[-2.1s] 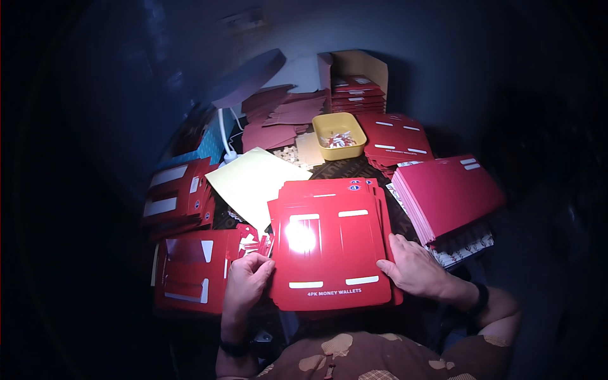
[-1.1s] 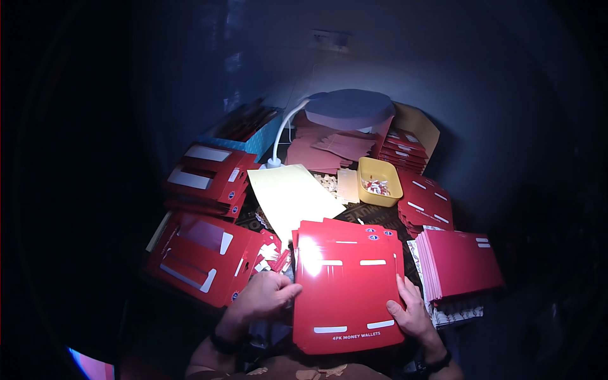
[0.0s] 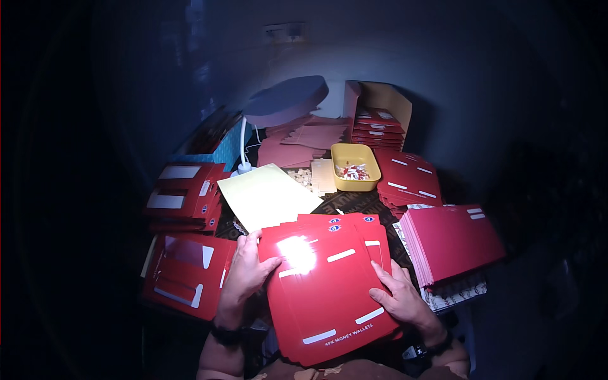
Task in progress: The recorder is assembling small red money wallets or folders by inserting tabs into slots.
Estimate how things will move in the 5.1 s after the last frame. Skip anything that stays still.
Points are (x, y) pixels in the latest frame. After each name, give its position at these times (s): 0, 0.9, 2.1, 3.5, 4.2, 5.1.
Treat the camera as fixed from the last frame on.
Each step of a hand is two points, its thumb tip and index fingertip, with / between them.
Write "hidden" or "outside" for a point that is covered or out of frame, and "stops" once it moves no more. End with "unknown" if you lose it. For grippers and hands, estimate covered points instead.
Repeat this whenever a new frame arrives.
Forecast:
red money wallet card: (328, 292) (315, 258) (317, 280) (348, 285) (350, 285) (336, 281)
left hand: (275, 259)/(260, 235) (226, 244)/(232, 245) (263, 273)/(269, 274) (297, 273)/(306, 278) (291, 265)/(296, 272) (277, 260)/(282, 257)
right hand: (371, 293)/(375, 263) (401, 267)/(404, 239) (374, 279)/(377, 250) (304, 281)/(308, 269) (312, 275)/(316, 271) (373, 150)/(373, 157)

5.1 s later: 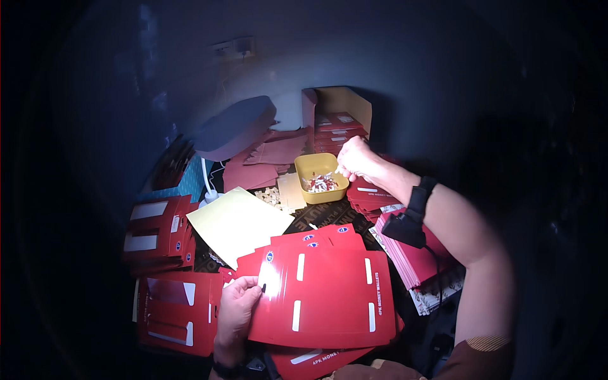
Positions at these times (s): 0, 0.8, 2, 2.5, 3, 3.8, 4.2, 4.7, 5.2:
red money wallet card: (323, 297) (327, 299) (325, 302) (325, 303) (324, 299) (326, 300) (317, 300) (315, 302) (308, 309)
stack of red wallet cards: (372, 195) (373, 181) (379, 180) (378, 180) (378, 182) (379, 196) stops
left hand: (259, 286)/(264, 282) (261, 289)/(267, 286) (257, 289)/(264, 286) (257, 291)/(262, 287) (258, 286)/(265, 284) (261, 289)/(267, 286) (249, 287)/(255, 282) (247, 295)/(254, 287) (253, 310)/(263, 300)
right hand: (339, 157)/(340, 165) (372, 194)/(375, 188) (401, 194)/(406, 191) (401, 195)/(397, 180) (358, 199)/(355, 191) (360, 167)/(353, 166) (392, 171)/(387, 170) (358, 308)/(349, 287) (341, 326)/(339, 290)

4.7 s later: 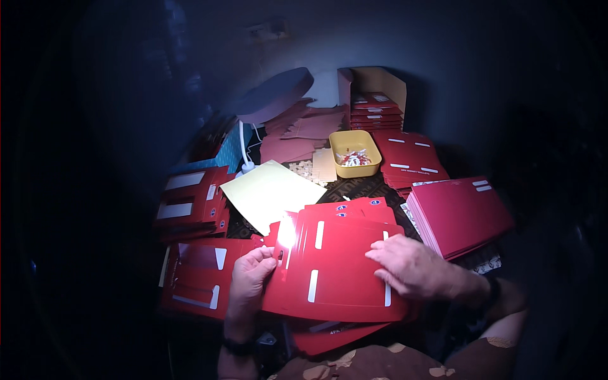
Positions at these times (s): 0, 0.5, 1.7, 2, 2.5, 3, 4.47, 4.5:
red money wallet card: (337, 268) (330, 274) (434, 134) (433, 132) (409, 154) stops
red money wallet card: (333, 332) (333, 332) (333, 332) (333, 332) (333, 332) (333, 332) (334, 274) (334, 276)
left hand: (273, 258)/(281, 251) (277, 272)/(288, 263) (247, 248)/(264, 251) (251, 249)/(266, 250) (250, 249)/(264, 250) (258, 252)/(257, 241) (247, 267)/(243, 263) (248, 268)/(245, 261)
right hand: (379, 278)/(372, 257) (360, 296)/(362, 258) (479, 137)/(476, 140) (464, 129)/(463, 128) (449, 154)/(447, 155) (376, 279)/(371, 246) (400, 260)/(404, 232) (399, 260)/(403, 232)

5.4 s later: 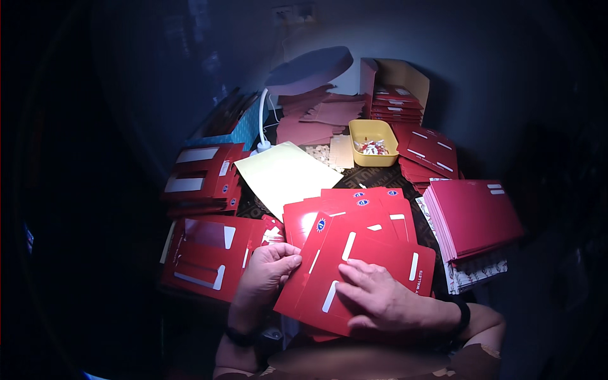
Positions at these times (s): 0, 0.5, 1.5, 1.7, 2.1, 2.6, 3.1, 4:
red money wallet card: (359, 277) (374, 283) (374, 281) (374, 280) (375, 282) (373, 284) (380, 278) (355, 268)
left hand: (299, 255)/(305, 256) (319, 259)/(324, 262) (319, 257)/(324, 264) (319, 257)/(323, 263) (319, 257)/(320, 259) (320, 260)/(323, 259) (311, 255)/(317, 252) (298, 252)/(305, 249)
right hand: (351, 318)/(341, 284) (334, 276)/(338, 257) (333, 273)/(337, 266) (337, 268)/(338, 263) (336, 269)/(341, 266) (342, 253)/(344, 251) (365, 125)/(364, 134) (369, 161)/(364, 165)

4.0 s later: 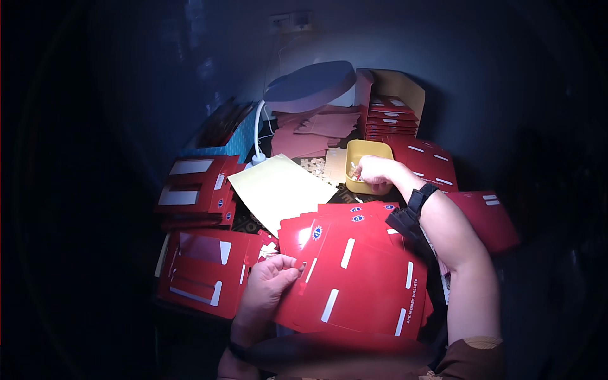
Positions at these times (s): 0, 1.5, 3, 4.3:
red money wallet card: (427, 162) (438, 161) (426, 163) (444, 166)
red money wallet card: (354, 285) (437, 160) (426, 161) (445, 165)
left hand: (297, 270)/(303, 267) (271, 246)/(281, 248) unknown
right hand: (366, 175)/(361, 179) (464, 172)/(461, 170) (417, 164)/(417, 162) (484, 175)/(484, 182)

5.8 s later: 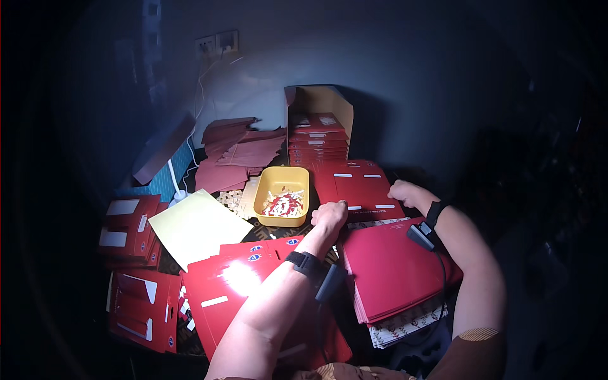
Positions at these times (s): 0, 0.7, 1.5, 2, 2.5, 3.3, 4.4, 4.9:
red money wallet card: (353, 186) (350, 186) (348, 185) (347, 184) (350, 184) (349, 187) (335, 199) (335, 199)
red money wallet card: (353, 185) (350, 185) (348, 184) (347, 183) (350, 183) (349, 186) (335, 198) (335, 198)
stack of red wallet cards: (353, 193) (350, 193) (349, 192) (348, 191) (350, 192) (350, 193) (336, 209) (336, 209)
left hand: (343, 201)/(331, 210) (342, 200)/(340, 208) (342, 197)/(350, 203) (335, 189)/(346, 202) (331, 196)/(341, 204) (334, 189)/(342, 198) (187, 292)/(188, 290) (198, 291)/(191, 284)
right hand: (387, 194)/(387, 193) (380, 203)/(376, 201) (376, 204)/(378, 203) (379, 202)/(381, 199) (385, 198)/(383, 196) (384, 188)/(387, 195) (279, 345)/(277, 317) (280, 352)/(278, 324)

